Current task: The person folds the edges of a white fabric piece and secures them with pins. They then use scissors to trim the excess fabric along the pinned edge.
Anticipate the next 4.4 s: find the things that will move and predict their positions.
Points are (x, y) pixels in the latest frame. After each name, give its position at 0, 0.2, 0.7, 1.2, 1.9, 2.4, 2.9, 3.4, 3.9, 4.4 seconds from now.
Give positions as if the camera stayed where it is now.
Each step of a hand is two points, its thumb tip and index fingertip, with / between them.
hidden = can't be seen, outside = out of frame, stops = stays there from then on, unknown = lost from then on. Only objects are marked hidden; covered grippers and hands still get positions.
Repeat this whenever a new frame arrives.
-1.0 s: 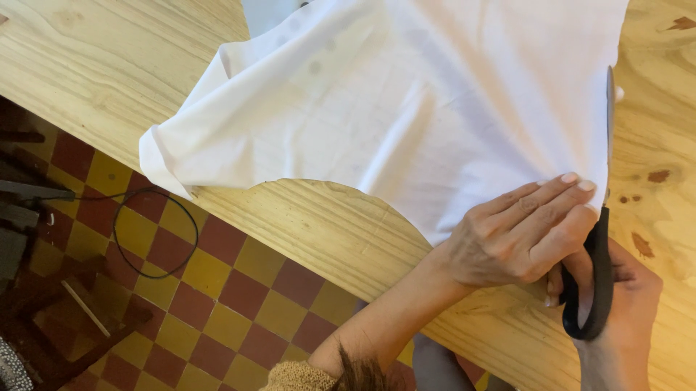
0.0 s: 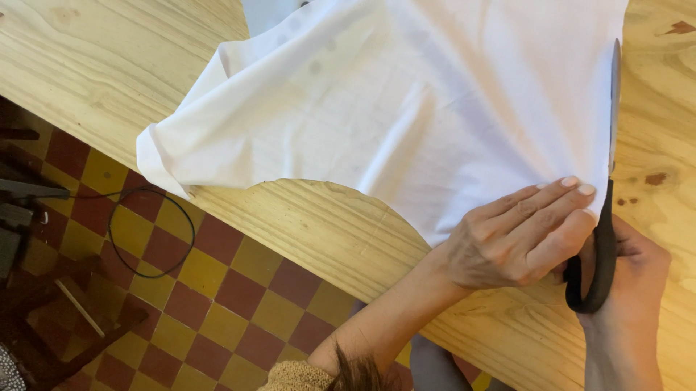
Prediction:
black-handled scissors: (608, 185) (607, 186) (614, 177) (616, 164) (618, 157) (617, 148) (622, 137) (620, 133) (624, 127) (686, 156)
left hand: (578, 229)/(583, 218) (579, 231)/(583, 217) (584, 229)/(582, 220) (585, 225)/(583, 221) (582, 224)/(580, 224) (581, 224)/(579, 222) (577, 226)/(577, 223) (578, 227)/(579, 221) (577, 224)/(578, 220) (562, 206)/(566, 205)
right hand: (564, 227)/(573, 254) (565, 231)/(573, 256) (570, 222)/(588, 253) (577, 219)/(586, 230) (579, 223)/(603, 238) (573, 207)/(588, 222) (575, 204)/(600, 216) (574, 198)/(611, 223) (577, 191)/(607, 213) (624, 183)/(623, 206)

